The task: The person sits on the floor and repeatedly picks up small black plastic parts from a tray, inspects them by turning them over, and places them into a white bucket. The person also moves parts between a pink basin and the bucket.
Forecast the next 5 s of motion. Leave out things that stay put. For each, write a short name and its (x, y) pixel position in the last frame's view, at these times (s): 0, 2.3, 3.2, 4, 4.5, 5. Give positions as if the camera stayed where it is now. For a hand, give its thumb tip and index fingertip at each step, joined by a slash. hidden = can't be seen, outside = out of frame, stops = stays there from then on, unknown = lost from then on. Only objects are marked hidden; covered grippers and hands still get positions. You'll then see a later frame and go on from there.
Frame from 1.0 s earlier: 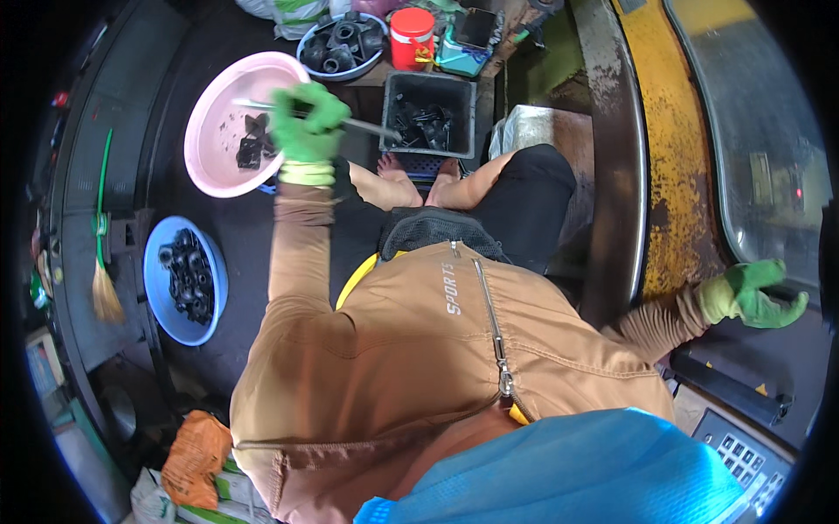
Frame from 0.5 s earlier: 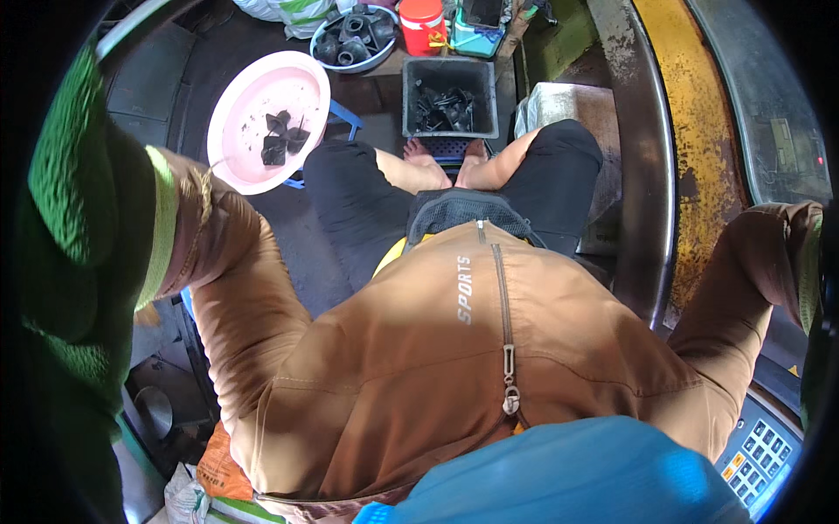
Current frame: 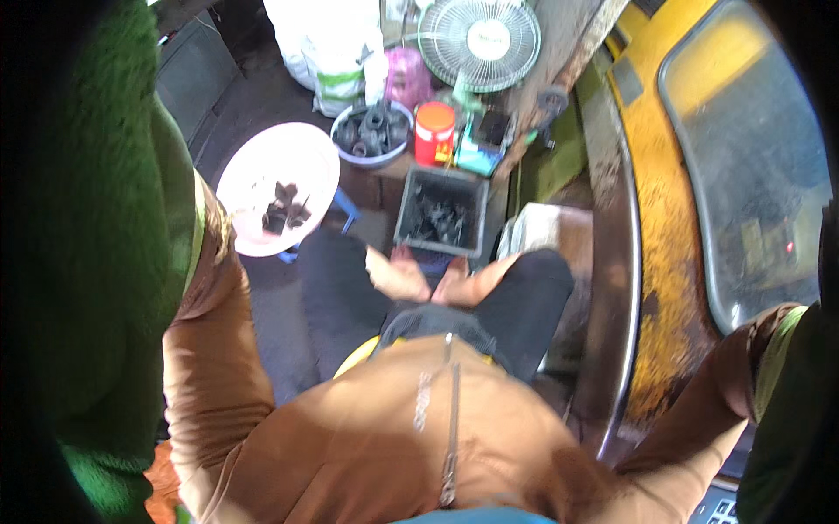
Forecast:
L-shaped metal rod: hidden hidden (505, 195) (455, 229) (439, 249) (441, 249)
left hand: (240, 195)/(252, 166) (192, 205)/(195, 177) (426, 190)/(426, 184) (402, 228)/(406, 234) (416, 245)/(409, 218) (415, 244)/(411, 217)

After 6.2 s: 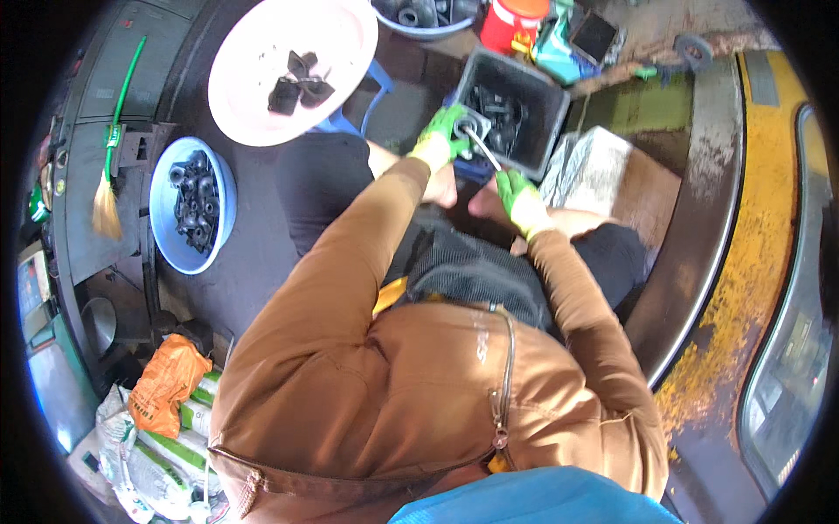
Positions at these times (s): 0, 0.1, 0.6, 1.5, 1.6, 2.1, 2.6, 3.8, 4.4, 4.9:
L-shaped metal rod: (492, 157) (513, 138) (590, 142) (594, 140) (593, 142) (588, 146) (501, 147) (498, 143) (491, 150) (489, 147)
black flanged rubber part: (468, 128) (457, 117) outside hidden hidden hidden hidden hidden hidden hidden
black flanged rubber part: hidden hidden hidden hidden hidden (501, 113) (457, 118) (467, 119) stops
left hand: (464, 144)/(461, 109) (463, 127)/(448, 98) outside (479, 19)/(471, 13) (498, 83)/(495, 80) (494, 104)/(493, 101) (440, 106)/(441, 112) (467, 134)/(463, 106) stops
right hand: (500, 178)/(502, 176) (516, 178)/(518, 166) (586, 173)/(568, 185) (587, 168)/(568, 178) (588, 168)/(569, 178) (583, 168)/(565, 180) (508, 171)/(506, 170) (497, 169)/(499, 166) stops

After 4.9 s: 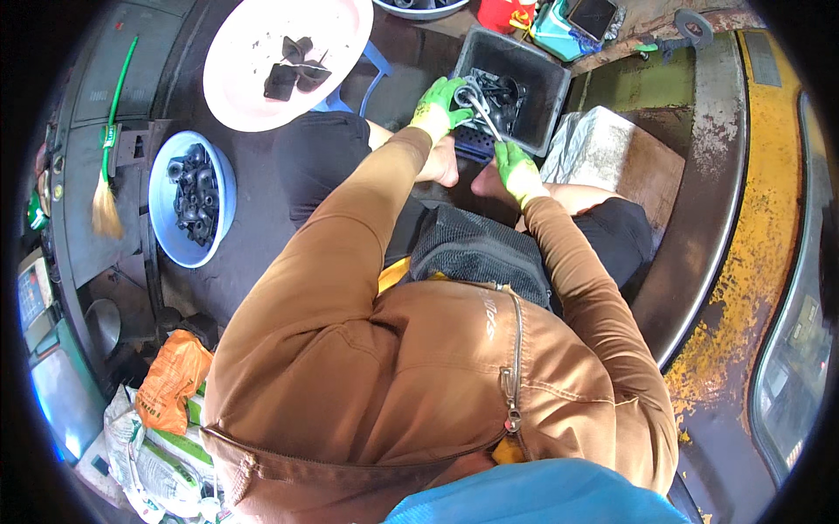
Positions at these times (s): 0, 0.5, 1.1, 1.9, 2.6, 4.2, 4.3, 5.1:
L-shaped metal rod: (490, 124) (491, 122) (490, 127) (576, 112) (672, 68) (655, 53) (658, 55) (651, 49)
black flanged rubber part: (467, 97) (466, 96) (468, 97) outside stops
pale blue basin of black parts: (421, 7) (421, 7) (421, 7) (421, 7) (421, 7) outside stops
left hand: (469, 115)/(463, 82) (467, 113)/(461, 82) (465, 116)/(462, 84) (387, 10)/(385, 3) (410, 16)/(392, 5) (383, 11)/(387, 13) (382, 11)/(388, 15) (401, 18)/(395, 17)
right hand: (496, 148)/(500, 146) (497, 151)/(500, 145) (496, 148)/(501, 149) (569, 141)/(557, 154) (650, 74)/(639, 73) (639, 60)/(626, 56) (641, 62)/(626, 58) (636, 42)/(630, 51)

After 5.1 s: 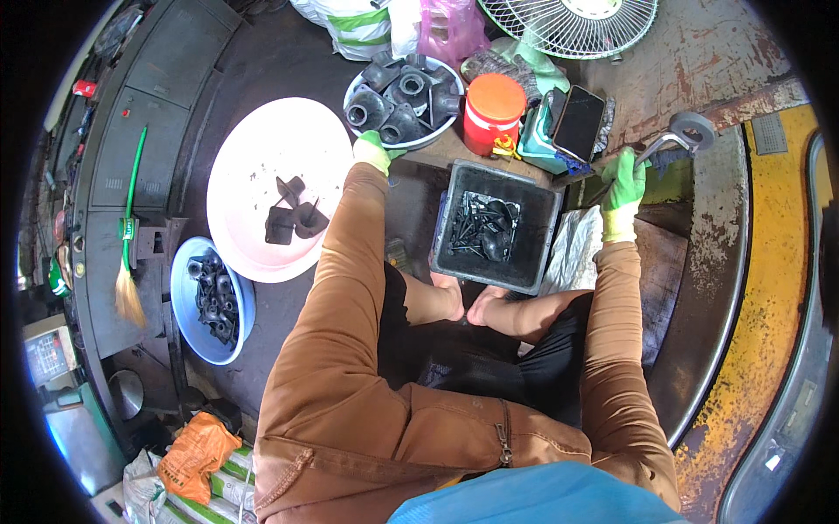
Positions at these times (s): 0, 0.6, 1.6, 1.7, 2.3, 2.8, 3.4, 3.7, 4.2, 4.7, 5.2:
black flanged rubber part: (366, 110) (366, 110) (366, 110) (366, 110) (366, 110) (366, 110) (366, 110) (456, 203) (549, 396) (538, 442) (565, 381)
pale blue basin of black parts: (402, 103) (394, 88) (429, 249) (459, 285) (517, 284) (519, 286) (490, 354) stops
dark trimming tool: (586, 176) (586, 176) hidden hidden hidden (656, 148) (632, 227) (531, 326) hidden hidden hidden
left hand: (389, 142)/(383, 140) (402, 143)/(377, 139) (364, 223)/(367, 207) (387, 236)/(392, 225) (446, 237)/(450, 240) (439, 239)/(445, 234) (443, 242)/(423, 213) (470, 238)/(453, 199) (550, 440)/(569, 427) (528, 480)/(564, 467) (522, 447)/(584, 430)
right hand: (627, 151)/(620, 163) (608, 150)/(625, 153) (649, 214)/(649, 209) (648, 233)/(647, 227) (635, 231)/(628, 225) (635, 140)/(657, 141) (637, 214)/(630, 201) (552, 287)/(544, 274) (539, 405)/(538, 343) (509, 445)/(520, 413) (504, 433)/(531, 388)

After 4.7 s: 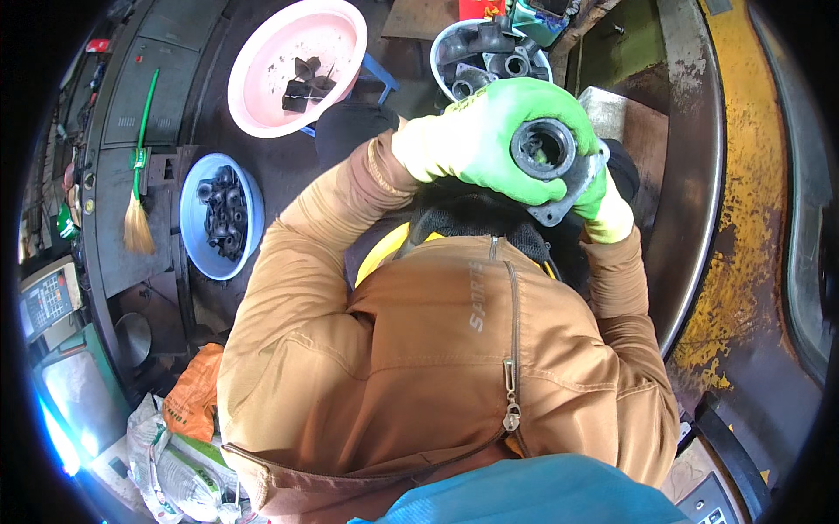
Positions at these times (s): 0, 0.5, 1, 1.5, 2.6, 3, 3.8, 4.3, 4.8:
black flanged rubber part: (551, 155) (566, 126) (552, 124) (546, 142) (566, 113) (553, 126) (448, 22) (299, 195) hidden
dark trimming tool: hidden hidden hidden hidden hidden hidden (539, 103) (565, 126) (576, 118)
left hand: (551, 187)/(583, 148) (535, 165)/(587, 112) (559, 154)/(578, 112) (549, 172)/(571, 139) (551, 150)/(587, 86) (562, 154)/(577, 112) (518, 61)/(510, 41) (283, 196)/(292, 190) (258, 93)/(262, 78)
right hand: (523, 189)/(524, 128) (515, 177)/(529, 105) (518, 149)/(531, 94) (522, 171)/(523, 119) (519, 153)/(540, 78) (519, 144)/(530, 97) (562, 90)/(517, 99) (562, 84)/(549, 94) (590, 84)/(571, 85)

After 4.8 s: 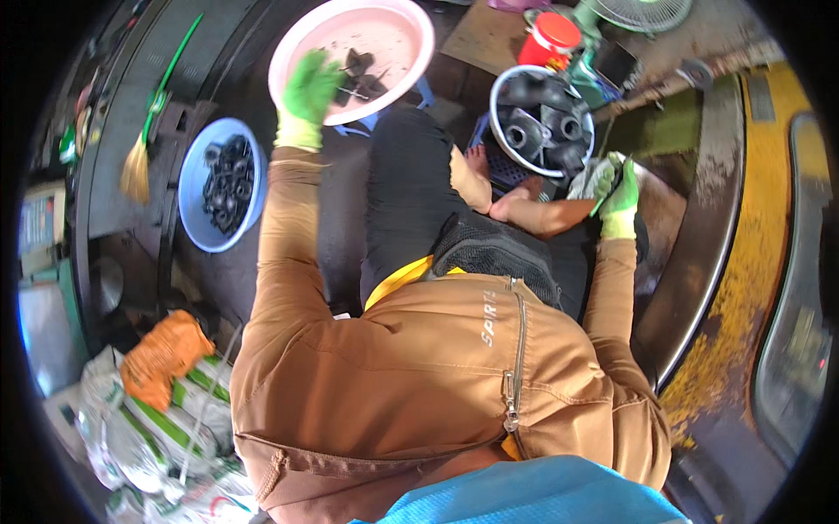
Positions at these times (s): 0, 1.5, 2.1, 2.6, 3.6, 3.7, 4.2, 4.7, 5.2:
black flanged rubber part: (565, 126) (532, 89) (620, 194) (602, 222) (600, 199) (599, 206) (613, 193) (602, 205) (610, 185)
dark trimming tool: (607, 187) (574, 181) hidden hidden hidden hidden hidden hidden hidden
left hand: (315, 74)/(323, 60) (509, 69)/(533, 74) (627, 218)/(638, 167) (597, 255)/(626, 230) (605, 230)/(626, 201) (599, 235)/(622, 209) (620, 223)/(636, 182) (602, 234)/(624, 204) (587, 198)/(632, 139)
right hand: (629, 159)/(611, 156) (590, 155)/(583, 151) (601, 193)/(610, 167) (604, 207)/(579, 185) (560, 226)/(580, 177) (565, 230)/(578, 182) (588, 193)/(612, 151) (573, 227)/(578, 193) (556, 211)/(613, 151)

